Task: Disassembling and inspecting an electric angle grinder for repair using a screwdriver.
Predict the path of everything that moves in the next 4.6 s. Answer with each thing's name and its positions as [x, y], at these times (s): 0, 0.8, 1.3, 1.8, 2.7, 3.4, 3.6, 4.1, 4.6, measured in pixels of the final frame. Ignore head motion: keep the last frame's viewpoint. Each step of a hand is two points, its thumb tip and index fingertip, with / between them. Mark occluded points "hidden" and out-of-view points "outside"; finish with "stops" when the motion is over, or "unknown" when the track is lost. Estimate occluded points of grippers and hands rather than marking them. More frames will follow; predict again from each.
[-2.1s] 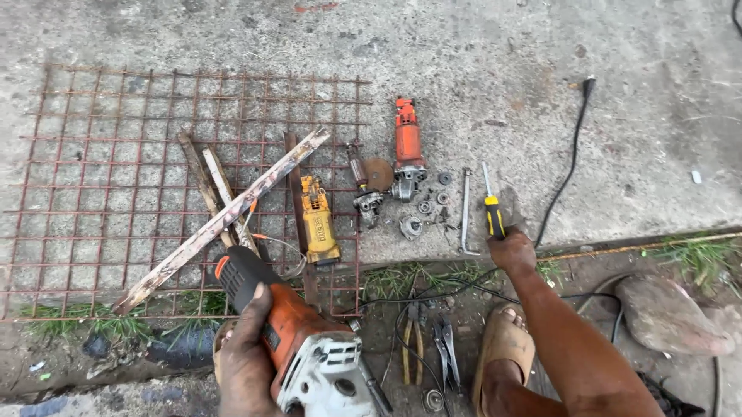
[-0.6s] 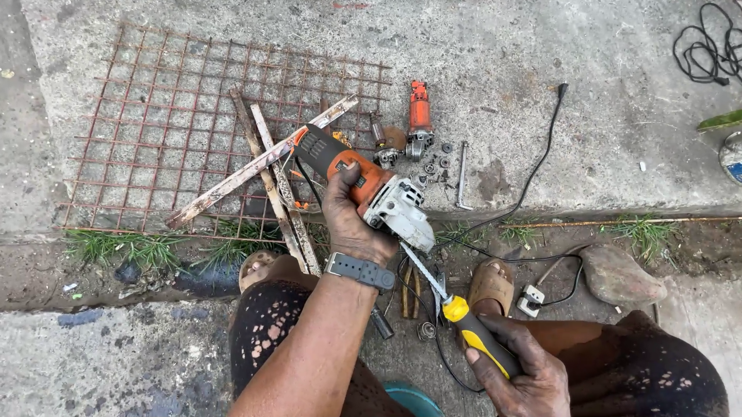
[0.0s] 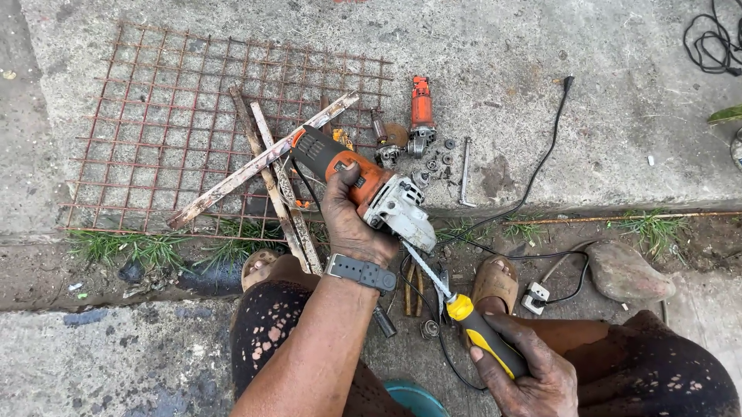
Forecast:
orange and black angle grinder: [359, 182] [352, 169] [349, 168] [351, 169] [349, 176] [344, 175] [340, 175] [351, 172] [349, 171]
yellow and black screwdriver: [464, 312] [492, 303] [482, 299] [474, 299] [471, 297] [464, 296] [454, 300] [464, 298] [461, 297]
left hand: [352, 170]/[357, 168] [359, 173]/[356, 167] [356, 172]/[350, 164] [361, 175]/[352, 166] [360, 182]/[341, 164] [355, 182]/[340, 171] [353, 179]/[346, 171] [361, 180]/[345, 169] [359, 179]/[350, 173]
right hand: [476, 359]/[489, 323] [562, 360]/[570, 334] [531, 356]/[549, 319] [499, 347]/[523, 318] [490, 328]/[503, 308] [480, 333]/[489, 304] [481, 312]/[473, 304] [487, 309]/[475, 296] [488, 312]/[474, 308]

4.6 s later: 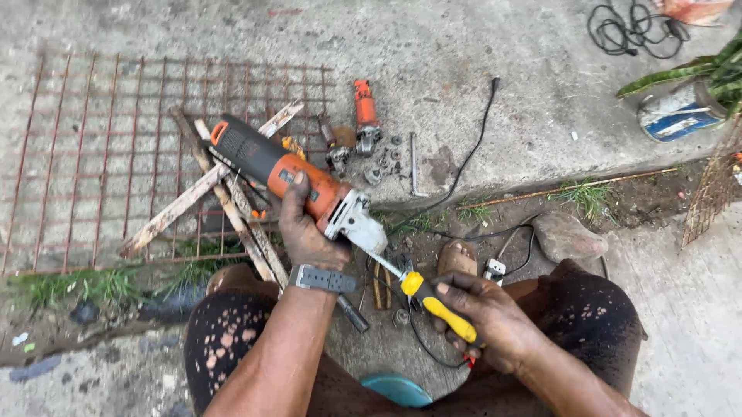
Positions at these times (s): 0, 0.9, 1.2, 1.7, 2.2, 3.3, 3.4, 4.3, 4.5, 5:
orange and black angle grinder: [294, 182] [280, 187] [300, 189] [302, 189] [303, 186] [301, 188] [300, 187] stops
yellow and black screwdriver: [417, 288] [461, 294] [451, 289] [444, 284] [444, 283] [454, 265] [448, 272] [448, 265] [453, 256] [451, 254]
right hand: [440, 297]/[429, 296] [477, 325]/[474, 294] [469, 325]/[472, 293] [461, 320]/[465, 288] [467, 312]/[458, 287] [474, 295]/[495, 276] [476, 287]/[479, 301] [473, 284]/[466, 274] [473, 285]/[488, 255] [474, 280]/[483, 254]

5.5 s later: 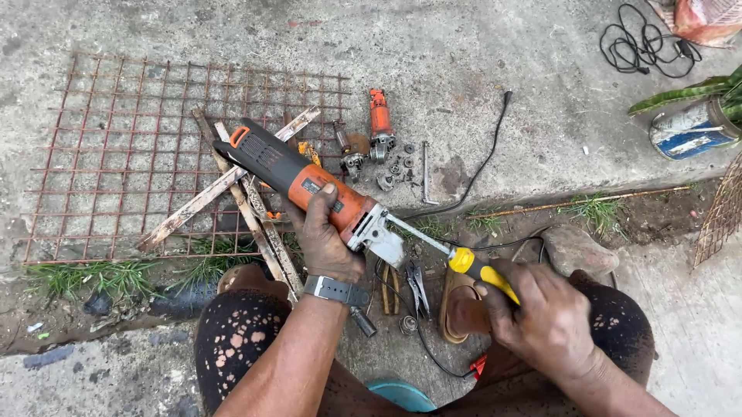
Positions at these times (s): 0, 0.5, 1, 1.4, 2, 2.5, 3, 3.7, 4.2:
orange and black angle grinder: [314, 188] [314, 193] [313, 191] [315, 193] [311, 195] [305, 185] [292, 203] [298, 200] [299, 199]
yellow and black screwdriver: [466, 263] [457, 278] [460, 278] [462, 277] [457, 271] [454, 276] [445, 293] [414, 287] [415, 287]
left hand: [329, 195]/[305, 180] [327, 197]/[305, 183] [327, 200]/[304, 184] [329, 199]/[307, 183] [329, 195]/[303, 185] [323, 193]/[297, 174] [278, 186]/[281, 191] [284, 183]/[291, 189] [285, 183]/[292, 189]
right hand: [487, 287]/[495, 266] [485, 280]/[478, 285] [483, 285]/[471, 281] [490, 284]/[479, 273] [477, 292]/[474, 260] [474, 301]/[458, 271] [464, 315]/[457, 284] [433, 311]/[426, 284] [433, 310]/[427, 280]

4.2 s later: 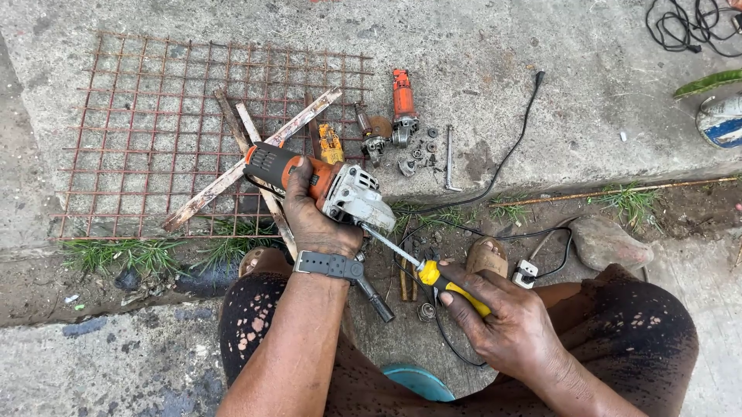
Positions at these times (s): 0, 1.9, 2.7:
orange and black angle grinder: [315, 182] [312, 260] [442, 235]
yellow and black screwdriver: [434, 276] [467, 153] [496, 142]
left hand: [301, 165]/[308, 171] [293, 251]/[308, 254] [436, 256]/[429, 269]
right hand: [451, 300]/[446, 269] [448, 181]/[449, 160] [486, 197]/[460, 187]

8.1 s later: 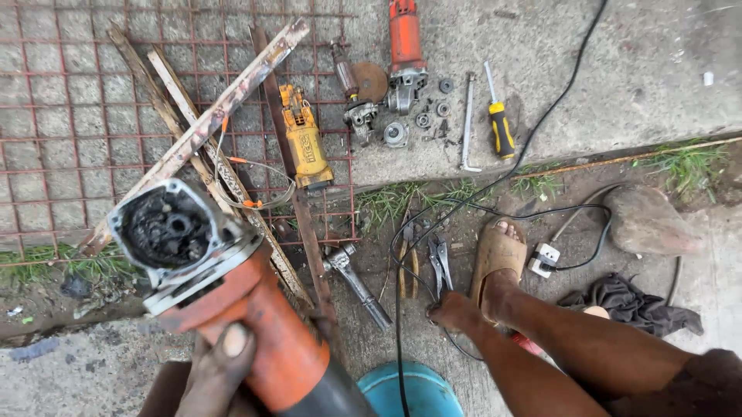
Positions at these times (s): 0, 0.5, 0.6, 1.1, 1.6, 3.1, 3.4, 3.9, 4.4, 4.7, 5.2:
orange and black angle grinder: [264, 342] [303, 347] [336, 373] [424, 400] outside outside outside outside outside outside outside
metal spindle gear assembly: [436, 313] [559, 260] [601, 339] [565, 347] [522, 377] [484, 369] [479, 368] [478, 377] [484, 386] [485, 372] [468, 357]
left hand: [249, 342]/[234, 287] [188, 335]/[254, 269] [244, 373]/[282, 270] [400, 399]/[406, 298] outside/[423, 329] outside/[415, 322] outside/[413, 324] outside/[416, 326] outside/[419, 323] outside/[423, 341] outside/[426, 322]
right hand: [436, 315]/[444, 311] [583, 303]/[556, 229] [643, 386]/[605, 286] [585, 402]/[582, 300] outside/[539, 341] outside/[508, 340] [484, 416]/[502, 341] outside/[497, 358] outside/[498, 369] [484, 408]/[484, 353] [478, 385]/[469, 342]

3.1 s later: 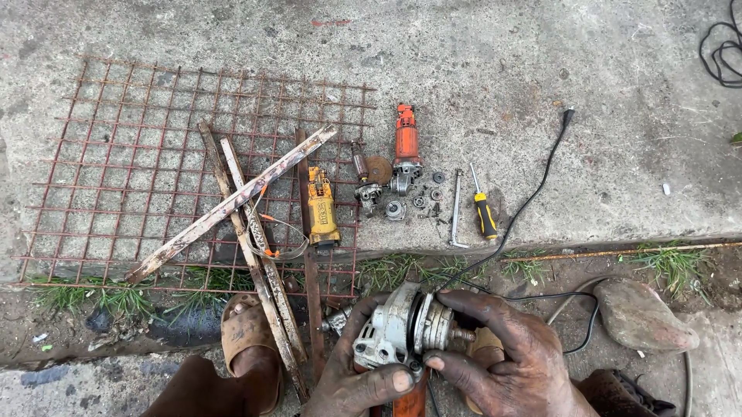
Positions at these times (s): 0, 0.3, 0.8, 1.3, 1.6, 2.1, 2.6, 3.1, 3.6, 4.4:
orange and black angle grinder: [406, 388] [404, 391] [401, 388] [405, 390] [406, 393] [396, 399] [399, 403] [401, 392] [397, 395] [380, 346]
metal spindle gear assembly: [436, 327] [433, 327] [430, 328] [432, 328] [436, 327] [429, 326] [426, 340] [422, 324] [418, 330] [409, 337]
left hand: [403, 374]/[397, 298] [404, 376]/[395, 298] [405, 373]/[397, 301] [413, 378]/[400, 304] [423, 379]/[401, 312] [418, 361]/[405, 302] [418, 371]/[408, 307] [418, 363]/[395, 293] [418, 370]/[400, 301] [404, 374]/[398, 307]
right hand: [439, 366]/[449, 304] [437, 367]/[446, 305] [433, 365]/[439, 307] [433, 363]/[437, 309] [437, 359]/[433, 307] [438, 355]/[428, 308] [438, 365]/[418, 323] [445, 337]/[432, 305] [439, 336]/[443, 323] [429, 339]/[440, 351]

